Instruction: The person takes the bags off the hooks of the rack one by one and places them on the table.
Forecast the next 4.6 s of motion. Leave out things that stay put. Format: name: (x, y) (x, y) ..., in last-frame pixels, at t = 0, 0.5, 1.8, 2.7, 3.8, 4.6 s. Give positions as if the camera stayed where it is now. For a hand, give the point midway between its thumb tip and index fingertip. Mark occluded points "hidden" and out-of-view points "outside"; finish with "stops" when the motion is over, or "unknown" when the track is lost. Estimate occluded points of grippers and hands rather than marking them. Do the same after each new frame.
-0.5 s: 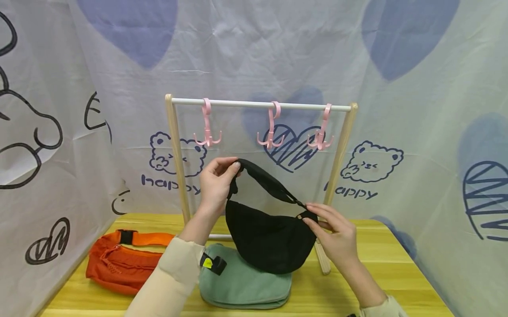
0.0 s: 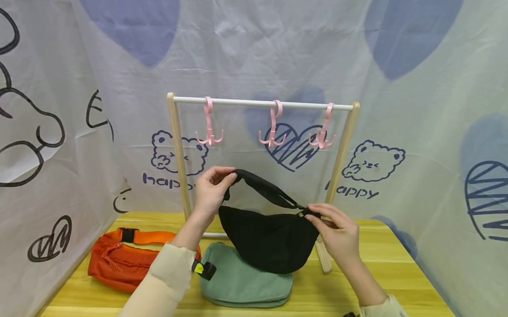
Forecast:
black crescent shoulder bag: (270, 240) (271, 240) (271, 244) (275, 243) (324, 255) (356, 264)
left hand: (235, 172) (238, 187) (222, 209) (224, 202) (268, 207) (301, 215)
right hand: (305, 211) (308, 210) (311, 214) (324, 210) (374, 213) (402, 220)

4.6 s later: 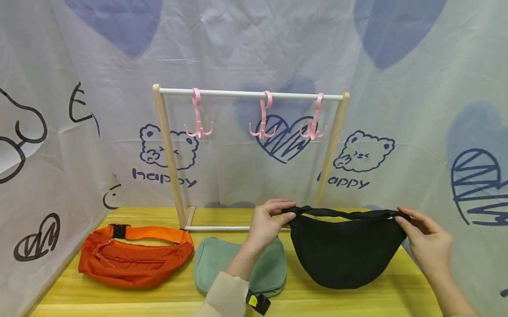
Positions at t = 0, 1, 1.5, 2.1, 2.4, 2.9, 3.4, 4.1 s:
black crescent shoulder bag: (346, 254) (371, 257) (372, 265) (373, 275) (372, 277) stops
left hand: (292, 207) (317, 216) (318, 221) (314, 229) (313, 233) (311, 237) (311, 237) (307, 223)
right hand: (390, 210) (404, 208) (401, 215) (395, 226) (393, 230) (390, 237) (389, 240) (386, 225)

